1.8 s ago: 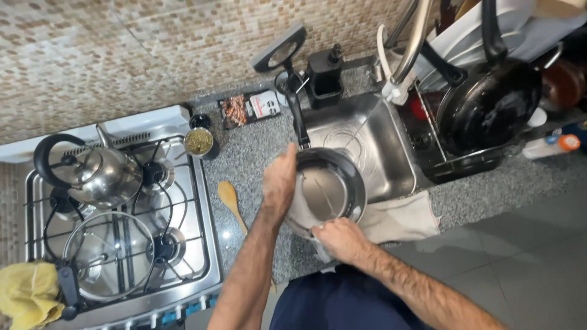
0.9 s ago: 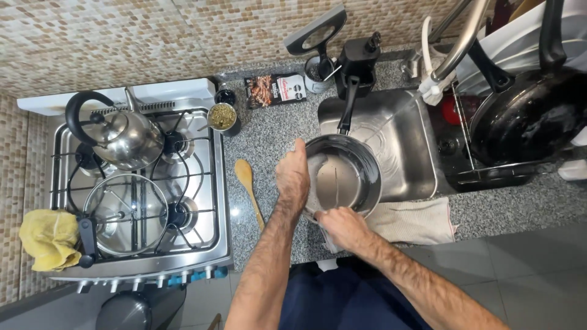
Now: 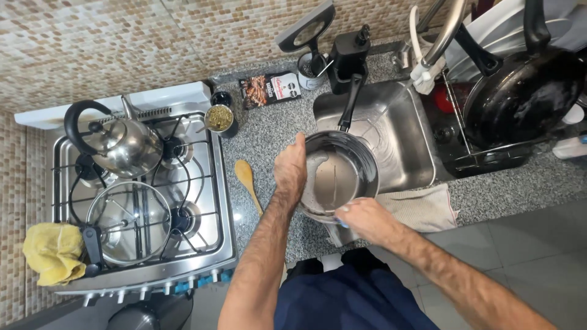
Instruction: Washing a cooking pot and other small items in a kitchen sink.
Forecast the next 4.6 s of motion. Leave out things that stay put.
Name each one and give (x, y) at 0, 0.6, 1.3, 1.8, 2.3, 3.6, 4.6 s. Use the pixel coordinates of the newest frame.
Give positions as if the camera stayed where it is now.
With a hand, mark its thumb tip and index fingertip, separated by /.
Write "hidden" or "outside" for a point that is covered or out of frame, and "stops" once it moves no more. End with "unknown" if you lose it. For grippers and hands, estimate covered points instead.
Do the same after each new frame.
dark metal saucepan with black handle: (336, 175) (336, 175) (332, 182) (330, 187) (339, 187) (347, 187) (348, 179)
blue sponge: (342, 221) (345, 212) (346, 207) (359, 187) (358, 182) (339, 167) (351, 207)
left hand: (297, 153)/(299, 141) (300, 150)/(303, 139) (298, 157)/(305, 143) (301, 157)/(309, 136) (304, 165)/(309, 150) (309, 165)/(312, 153) (305, 169)/(306, 162)
right hand: (352, 219)/(344, 213) (354, 215)/(347, 207) (350, 218)/(348, 214) (364, 217)/(368, 210) (359, 202)/(358, 199) (344, 175)/(346, 164) (343, 213)/(359, 210)

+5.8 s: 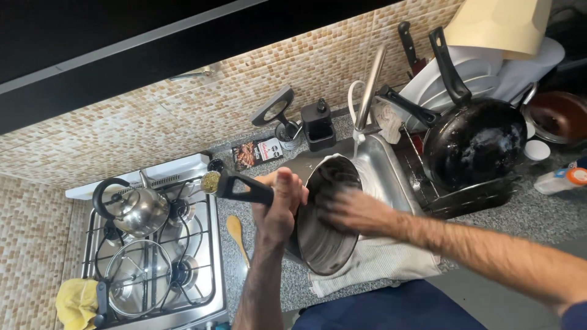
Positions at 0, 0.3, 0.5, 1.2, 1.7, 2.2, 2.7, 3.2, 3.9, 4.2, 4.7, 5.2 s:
dark metal saucepan with black handle: (323, 215) (322, 189) (318, 209) (299, 180) (307, 174) (309, 168) (292, 165) (283, 185) (294, 186) (289, 188) (243, 215) (298, 205)
blue sponge: (328, 202) (323, 191) (320, 185) (315, 207) (293, 222) (303, 227) (278, 207) (303, 175) (335, 135) (291, 150) (308, 218) (286, 244)
left hand: (273, 174)/(282, 203) (296, 179)/(303, 199) (295, 172)/(296, 205) (272, 275)/(260, 235) (297, 253)/(293, 243) (297, 234)/(289, 227) (294, 242)/(282, 234) (265, 244)/(256, 238) (293, 256)/(283, 242) (288, 253)/(279, 246) (246, 275)/(237, 270) (309, 263)/(305, 260)
right hand: (341, 221)/(322, 212) (310, 275)/(309, 249) (338, 207)/(321, 197) (321, 213)/(311, 209) (298, 242)/(284, 222) (305, 211)/(296, 188) (269, 198)/(273, 177) (336, 197)/(311, 180) (321, 124)/(286, 137) (286, 141)/(269, 157) (304, 209)/(302, 208) (351, 162)/(347, 168)

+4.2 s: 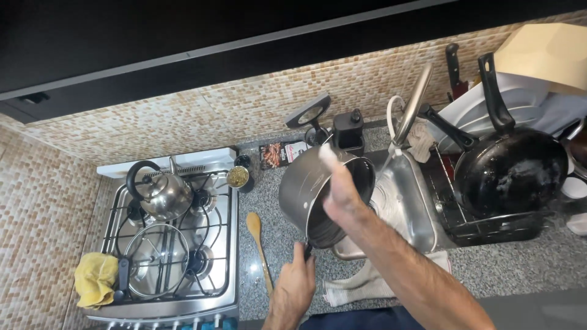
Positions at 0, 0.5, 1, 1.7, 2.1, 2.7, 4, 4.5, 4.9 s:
dark metal saucepan with black handle: (321, 194) (269, 215) (324, 212) (375, 203) (367, 193) stops
blue sponge: (328, 157) (332, 227) (306, 252) stops
left hand: (312, 258)/(303, 250) (265, 274)/(256, 269) (328, 272)/(324, 268) (364, 227)/(365, 234) (364, 165)/(367, 170) (369, 159)/(375, 165) (366, 239)/(364, 236) (364, 241)/(359, 243) (370, 246)/(364, 249)
right hand: (324, 148)/(304, 162) (330, 217)/(326, 215) (379, 176)/(374, 182) (370, 172)/(359, 180) (370, 168)/(359, 174) (379, 159)/(368, 167) (383, 159)/(386, 133) (369, 180)/(361, 186) (362, 206)/(360, 201)

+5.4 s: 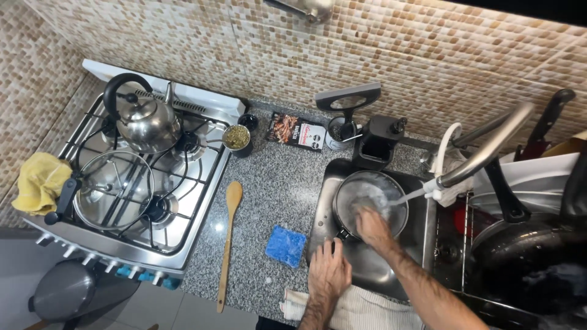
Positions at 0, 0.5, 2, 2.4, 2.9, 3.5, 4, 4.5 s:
dark metal saucepan with black handle: (371, 206) (378, 210) (371, 226) (374, 221) (366, 227) (372, 222) (375, 228) (384, 240)
left hand: (343, 261)/(335, 239) (338, 251)/(338, 244) (313, 306)/(312, 299) (313, 306)/(312, 300) (314, 306)/(312, 300) (316, 306)/(313, 299) (320, 306)/(316, 299) (322, 308)/(318, 300)
right hand: (358, 216)/(357, 209) (349, 245)/(341, 248) (384, 266)/(385, 268) (381, 261)/(382, 265) (385, 271)/(381, 273) (381, 264)/(387, 266) (390, 270)/(380, 273) (387, 281)/(381, 290)

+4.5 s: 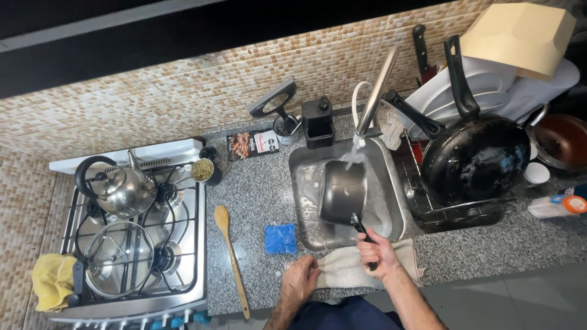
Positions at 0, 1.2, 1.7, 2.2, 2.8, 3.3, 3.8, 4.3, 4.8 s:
dark metal saucepan with black handle: (344, 192) (355, 173) (353, 170) (356, 170) (348, 192) (359, 201) (358, 187) (359, 175) (357, 174)
right hand: (369, 228)/(365, 236) (359, 213)/(359, 228) (347, 200)/(343, 213) (354, 201)/(351, 212) (361, 229)/(357, 244) (392, 242)/(385, 259) (384, 230)/(393, 237) (386, 225)/(394, 230) (385, 223)/(396, 223)

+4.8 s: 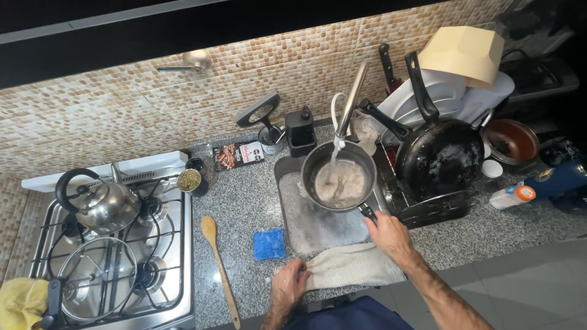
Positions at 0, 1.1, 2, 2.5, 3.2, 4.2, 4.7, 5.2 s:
dark metal saucepan with black handle: (338, 176) (341, 180) (338, 176) (315, 169) (308, 156) (309, 158) (305, 159) (302, 163)
left hand: (308, 272)/(302, 268) (308, 270)/(303, 267) (314, 193)/(300, 191) (317, 193)/(276, 175) (313, 190)/(268, 161) (308, 188)/(270, 160) (307, 182)/(269, 156) (302, 182)/(266, 159)
right hand: (366, 219)/(375, 219) (376, 217)/(379, 196) (370, 219)/(374, 202) (349, 212)/(350, 202) (337, 190)/(337, 177) (330, 169)/(338, 158) (329, 161)/(334, 160) (324, 177)/(330, 160)

